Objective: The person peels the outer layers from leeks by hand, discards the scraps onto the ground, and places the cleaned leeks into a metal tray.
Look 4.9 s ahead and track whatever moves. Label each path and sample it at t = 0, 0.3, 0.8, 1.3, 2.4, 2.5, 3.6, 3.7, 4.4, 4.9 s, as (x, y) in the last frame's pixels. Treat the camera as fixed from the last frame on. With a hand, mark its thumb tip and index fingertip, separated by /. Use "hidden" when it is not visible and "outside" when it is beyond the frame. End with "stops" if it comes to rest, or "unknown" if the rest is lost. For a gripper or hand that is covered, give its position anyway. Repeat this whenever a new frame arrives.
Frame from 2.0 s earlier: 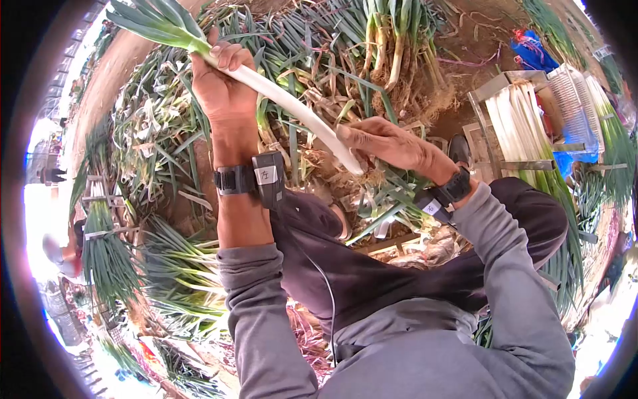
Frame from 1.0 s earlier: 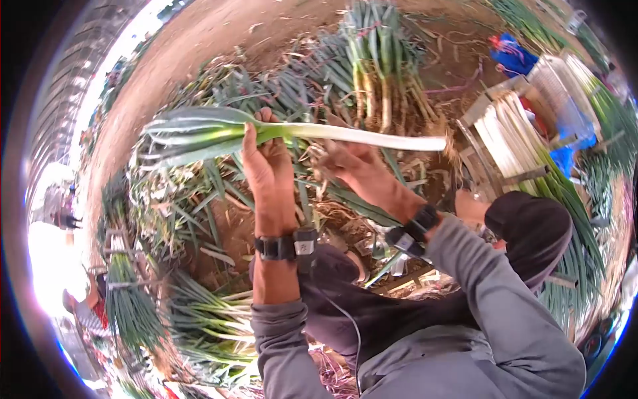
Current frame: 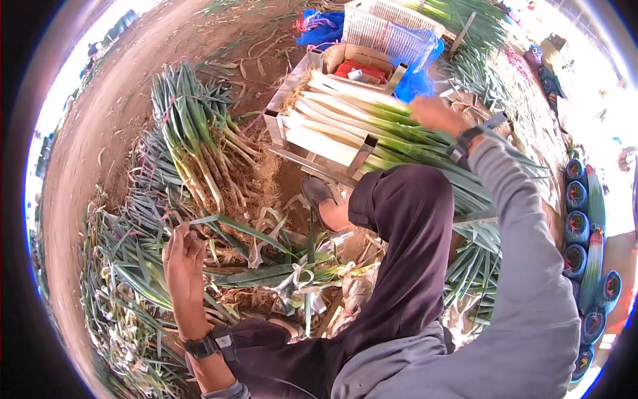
leek with long white stalk: (404, 112) (386, 112) (383, 109) hidden hidden hidden hidden hidden hidden hidden
thick leek with forked green leaves: hidden hidden hidden hidden (136, 332) (136, 332) (170, 313) (169, 313) (121, 351) (126, 365)
unpeeled leek with brown skin: hidden hidden hidden hidden (150, 316) (145, 319) (133, 313) (133, 313) hidden hidden
left hand: (175, 234)/(184, 225) (180, 222)/(187, 214) (153, 239)/(160, 229) (122, 330)/(122, 321) (127, 363)/(120, 348) (126, 360)/(119, 346) (127, 366)/(121, 352) (127, 364)/(121, 351) (124, 349)/(122, 340) (113, 295)/(118, 272)
right hand: (412, 117)/(420, 112) (384, 119)/(393, 116) (392, 114)/(391, 109) (188, 231)/(194, 218) (207, 311)/(210, 306) (193, 310)/(202, 301) (223, 327)/(226, 323) (221, 329)/(225, 323) (172, 307)/(183, 306) (241, 335)/(240, 318)

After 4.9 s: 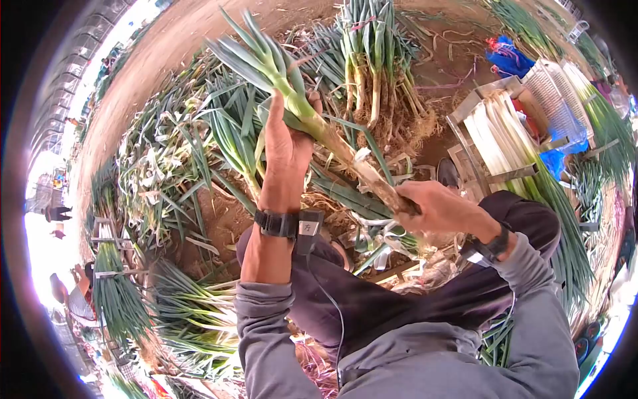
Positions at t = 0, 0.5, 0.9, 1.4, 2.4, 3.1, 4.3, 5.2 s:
thick leek with forked green leaves: (321, 132) (308, 126) (278, 127) (290, 145) (257, 144) (242, 153) (213, 142) (248, 127)
long green outer leek leaf: hidden (294, 63) (353, 99) (367, 139) hidden hidden hidden hidden
green outer leek leaf with white sheath: hidden hidden hidden hidden (220, 107) (273, 141) (380, 210) (336, 213)
left hand: (274, 89)/(292, 81) (275, 89)/(288, 82) (248, 94)/(261, 88) (265, 115)/(267, 104) (226, 120)/(230, 111) (201, 126)/(194, 125) (181, 120)/(170, 122) (201, 102)/(198, 92)
right hand: (397, 224)/(397, 210) (314, 118)/(313, 111) (341, 144)/(331, 136) (360, 188)/(360, 188) (263, 138)/(262, 129) (332, 200)/(330, 185) (399, 237)/(405, 228) (321, 138)/(322, 134)

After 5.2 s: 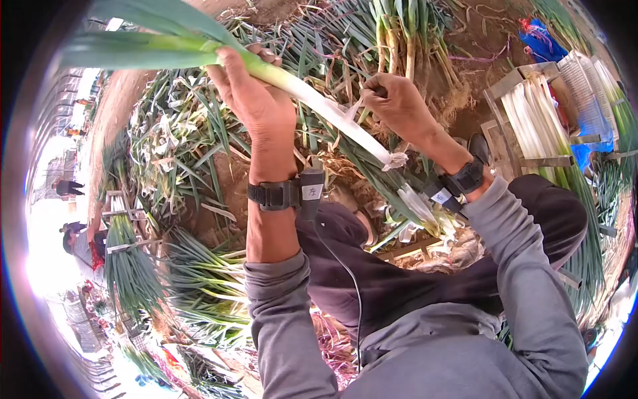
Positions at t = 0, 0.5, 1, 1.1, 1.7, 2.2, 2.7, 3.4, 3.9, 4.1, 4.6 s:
thick leek with forked green leaves: (281, 80) (261, 94) (266, 103) (264, 100) (256, 104) (265, 93) (278, 89) (260, 93) (232, 100) (210, 114) (207, 121)
strip of white leek skin: hidden hidden hidden hidden hidden hidden (367, 127) (388, 164) hidden hidden hidden
left hand: (224, 50)/(218, 41) (189, 72)/(186, 71) (196, 90)/(210, 82) (204, 91)/(218, 81) (183, 99)/(203, 89) (203, 67)/(213, 64) (226, 52)/(228, 56) (209, 68)/(197, 81) (177, 95)/(170, 102) (157, 116)/(156, 116) (153, 121)/(160, 115)
right hand: (366, 98)/(366, 94) (423, 197)/(426, 193) (396, 159)/(393, 159) (403, 153)/(398, 155) (411, 166)/(409, 150) (344, 123)/(356, 114) (365, 140)/(369, 128) (394, 189)/(395, 185) (382, 134)/(375, 122) (371, 141)/(362, 127) (372, 144)/(371, 140)

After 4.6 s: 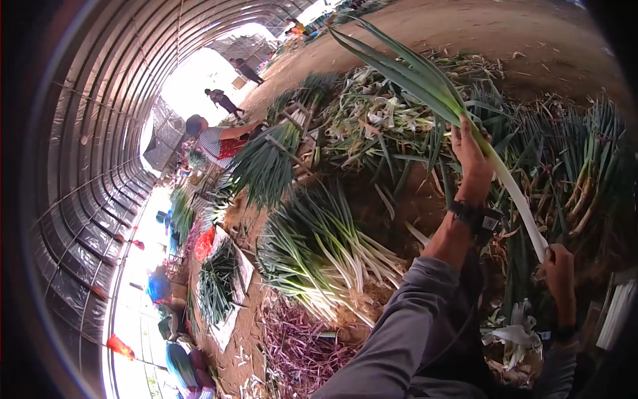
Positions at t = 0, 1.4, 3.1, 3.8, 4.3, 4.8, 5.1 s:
thick leek with forked green leaves: (488, 152) (511, 150) hidden hidden hidden hidden hidden
strip of white leek skin: hidden (549, 281) (517, 331) stops
left hand: (462, 115)/(465, 116) (482, 110)/(501, 110) (601, 205)/(600, 206) (618, 275)/(616, 275) unknown
right hand: (549, 252)/(549, 249) (556, 277)/(559, 277) unknown

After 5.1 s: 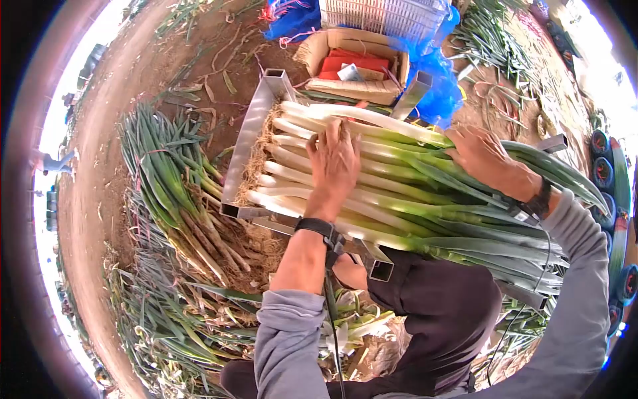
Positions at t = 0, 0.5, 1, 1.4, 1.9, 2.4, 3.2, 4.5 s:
thick leek with forked green leaves: (431, 137) (427, 131) (432, 127) (422, 128) (407, 132) (407, 132) hidden hidden
left hand: (359, 137)/(345, 120) (359, 138)/(347, 120) (357, 139)/(346, 120) (357, 137)/(344, 121) (359, 135)/(339, 117) (353, 141)/(328, 117) (173, 397)/(172, 388) outside/(182, 389)
right hand: (449, 153)/(452, 137) (446, 138)/(445, 132) (445, 137)/(430, 115) (433, 142)/(426, 122) (429, 142)/(426, 122) (430, 141)/(422, 119) (195, 311)/(203, 290) outside

